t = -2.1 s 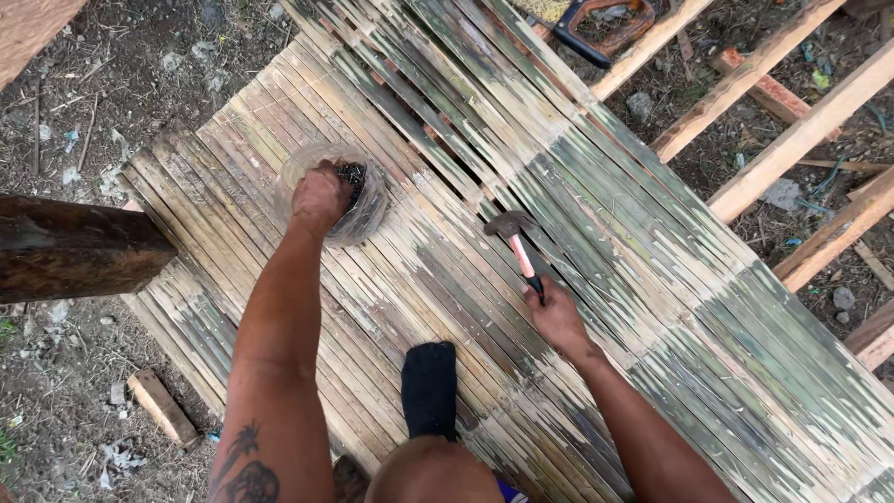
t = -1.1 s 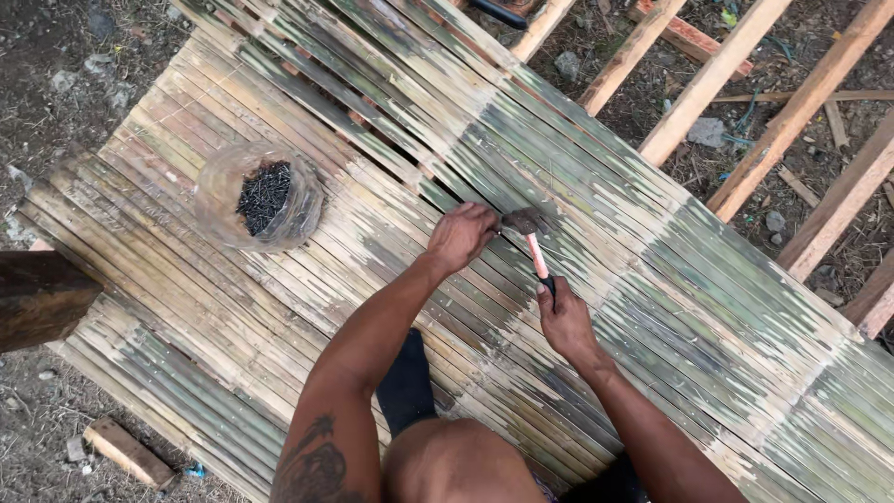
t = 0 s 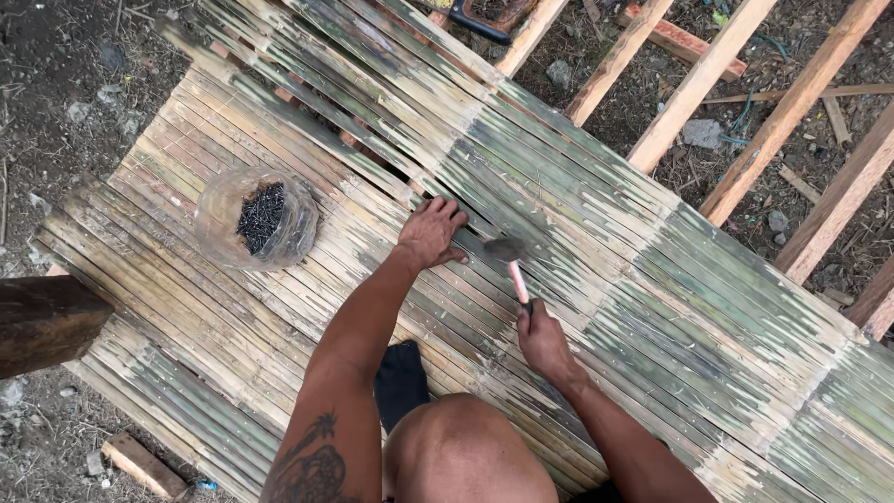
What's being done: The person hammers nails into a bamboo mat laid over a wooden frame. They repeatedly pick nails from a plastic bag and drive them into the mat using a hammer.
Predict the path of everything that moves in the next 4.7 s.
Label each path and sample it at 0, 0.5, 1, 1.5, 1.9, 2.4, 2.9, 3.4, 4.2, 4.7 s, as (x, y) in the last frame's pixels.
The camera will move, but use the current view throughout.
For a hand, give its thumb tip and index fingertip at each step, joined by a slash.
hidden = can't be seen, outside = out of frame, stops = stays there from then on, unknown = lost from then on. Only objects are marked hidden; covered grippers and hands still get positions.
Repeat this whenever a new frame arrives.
claw hammer with orange and black handle: (517, 279) (549, 222) (478, 247) (389, 216) (389, 226) (466, 213) (459, 212) (475, 214) (454, 225) (472, 187)
left hand: (466, 264)/(462, 220) (465, 263)/(462, 218) (429, 233)/(428, 211) (296, 213)/(286, 191) (268, 213)/(267, 208) (408, 186)/(409, 181) (424, 201)/(422, 191) (404, 226)/(402, 174) (407, 219)/(402, 179) (407, 219)/(401, 176)
right hand: (529, 299)/(533, 302) (542, 268)/(541, 271) (489, 278)/(498, 281) (408, 239)/(421, 237) (405, 249)/(416, 245) (470, 243)/(482, 248) (470, 245)/(482, 246) (480, 237)/(493, 242) (469, 252)/(473, 259) (469, 230)/(477, 234)

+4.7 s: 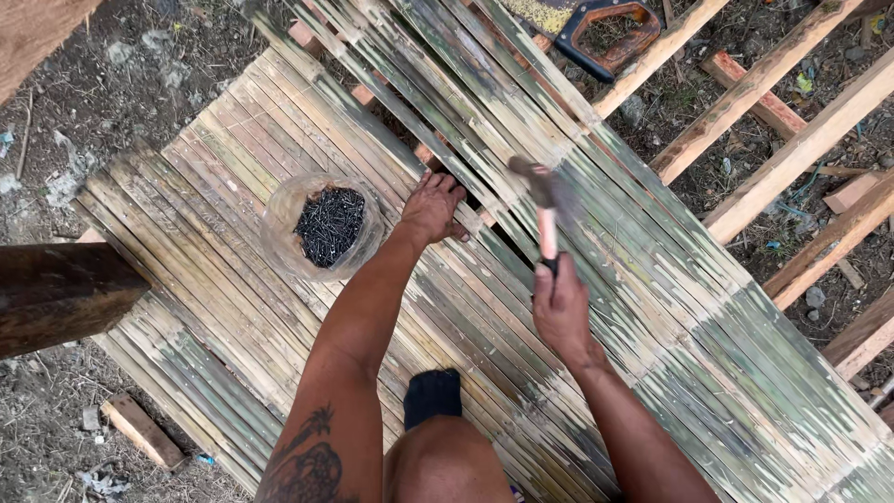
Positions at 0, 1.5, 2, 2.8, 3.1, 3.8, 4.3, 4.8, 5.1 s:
claw hammer with orange and black handle: (548, 228) (440, 228) (472, 206) (460, 179) (460, 178) (380, 141) (494, 192) (464, 191) (462, 176)
left hand: (464, 241)/(462, 193) (345, 227)/(342, 230) (393, 172)/(397, 155) (423, 171)/(422, 166) (424, 171)/(422, 166) (416, 170)/(406, 141) (406, 166)/(403, 134) stops
right hand: (537, 273)/(542, 275) (460, 257)/(471, 259) (481, 238)/(495, 239) (477, 210)/(486, 210) (478, 211)/(486, 212) (409, 154)/(426, 151) (505, 221)/(502, 210) (483, 215)/(491, 206) (492, 205)/(501, 196)

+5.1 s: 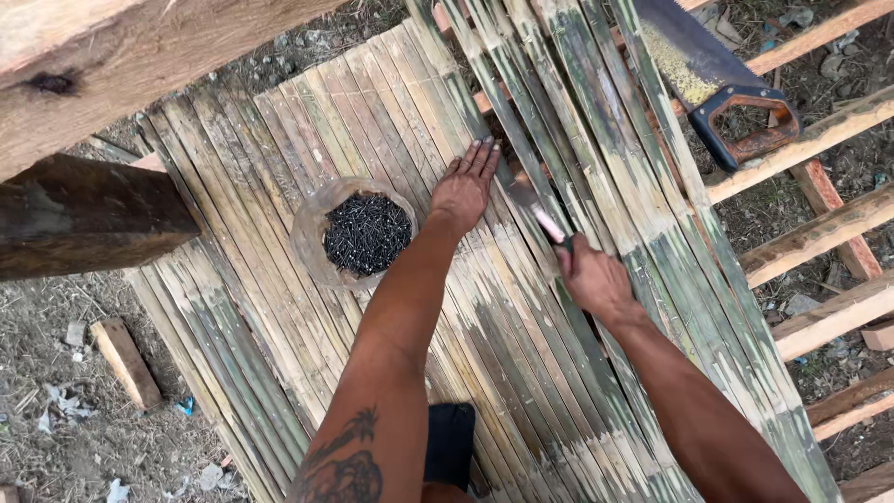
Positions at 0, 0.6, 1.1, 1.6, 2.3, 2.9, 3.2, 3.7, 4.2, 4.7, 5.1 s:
claw hammer with orange and black handle: (545, 219) (605, 225) (506, 185) (441, 139) (513, 239) (509, 247) (514, 238) (541, 136) (543, 134) (506, 132) (523, 111)
left hand: (482, 182)/(496, 145) (481, 180)/(500, 145) (488, 186)/(493, 152) (485, 189)/(490, 158) (385, 221)/(388, 216) (403, 231)/(393, 224) (417, 204)/(412, 192) (471, 105)/(471, 97) (465, 108)/(469, 105) (446, 117)/(460, 84) (437, 127)/(459, 82)
right hand: (565, 261)/(576, 254) (591, 257)/(585, 251) (533, 223)/(540, 212) (480, 166)/(485, 148) (521, 266)/(528, 267) (515, 280)/(525, 282) (522, 272)/(523, 278) (547, 194)/(543, 187) (533, 161)/(529, 160) (511, 183)/(516, 184) (520, 168)/(516, 177)

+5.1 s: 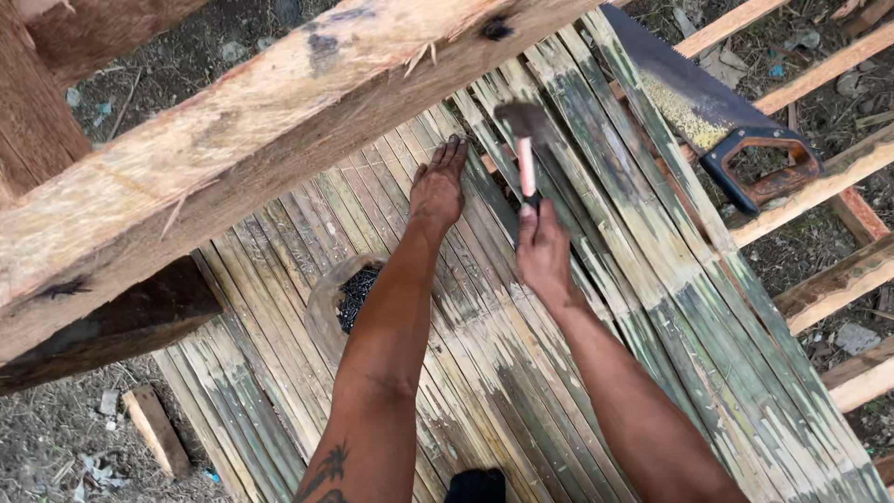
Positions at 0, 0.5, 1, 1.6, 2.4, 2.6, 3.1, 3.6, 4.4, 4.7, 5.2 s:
claw hammer with orange and black handle: (527, 163) (500, 229) (502, 246) (501, 247) (505, 206) (501, 203) (479, 161) (493, 141) (510, 268) (545, 305) (707, 382)
left hand: (444, 182)/(463, 138) (436, 197)/(447, 190) (412, 284)/(404, 270) (403, 279)/(396, 277) (440, 138)/(438, 126) (436, 121)/(430, 112) (471, 118)/(459, 106) (459, 163)/(434, 154) (388, 269)/(385, 262) (372, 285)/(365, 272) (606, 340)/(609, 330)
right hand: (528, 220)/(525, 226) (508, 263)/(517, 261) (511, 279)/(520, 279) (508, 282)/(518, 282) (510, 251)/(523, 225) (509, 245)/(514, 228) (484, 187)/(486, 188) (488, 141)/(500, 120) (530, 310)/(533, 306) (562, 345)/(563, 337) (707, 431)/(706, 422)

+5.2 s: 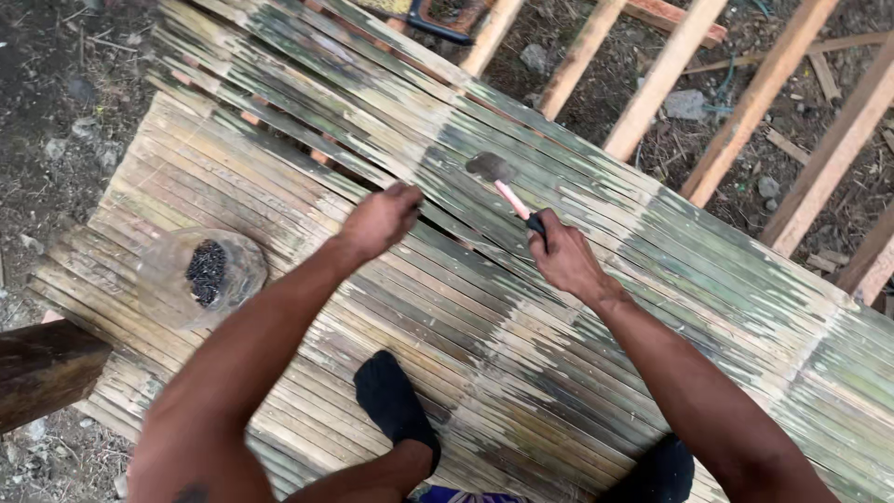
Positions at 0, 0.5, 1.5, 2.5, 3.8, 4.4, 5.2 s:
claw hammer with orange and black handle: (513, 198) (562, 267) (563, 284) (593, 316) (439, 239) (396, 250) (510, 238)
left hand: (414, 213)/(414, 205) (512, 266)/(513, 257) (507, 271)/(505, 258) (460, 278)/(449, 230) (286, 218)/(272, 208) (251, 264)/(242, 254) (385, 193)/(384, 186)
right hand: (532, 234)/(538, 230) (578, 297)/(584, 294) (582, 315)/(593, 315) (589, 325)/(588, 317) (458, 269)/(471, 265) (420, 273)/(434, 268) (517, 267)/(529, 270)

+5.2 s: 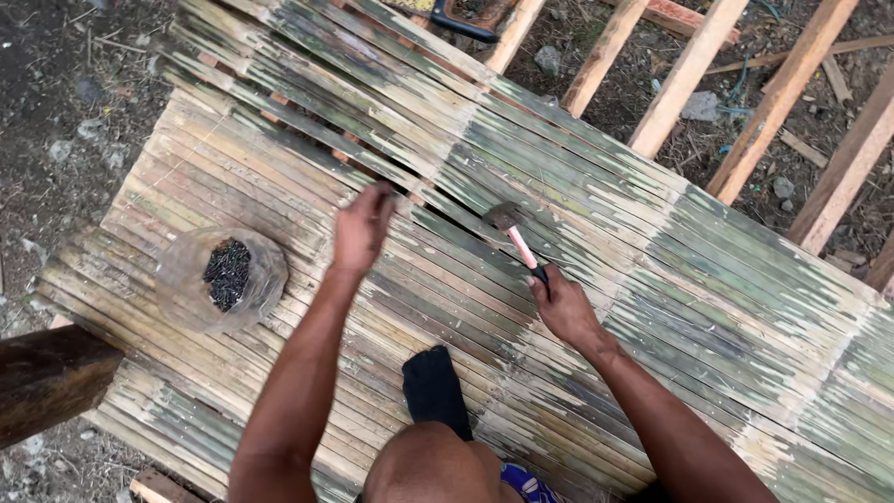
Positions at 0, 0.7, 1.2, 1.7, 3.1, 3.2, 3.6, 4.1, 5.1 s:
claw hammer with orange and black handle: (521, 246) (547, 255) (548, 256) (539, 247) (393, 245) (391, 245) (398, 246) (405, 249) (491, 214)
left hand: (392, 198)/(391, 191) (502, 239)/(496, 228) (466, 259)/(463, 207) (463, 259)/(462, 211) (223, 241)/(219, 241) (215, 238)/(212, 240) (244, 266)/(245, 266) (250, 266)/(242, 267) (436, 202)/(431, 196)
right hand: (529, 277)/(540, 279) (551, 293)/(562, 296) (551, 291)/(559, 298) (549, 287)/(554, 290) (417, 265)/(434, 262) (417, 267)/(432, 267) (418, 270)/(434, 272) (426, 274)/(439, 275) (493, 242)/(503, 244)

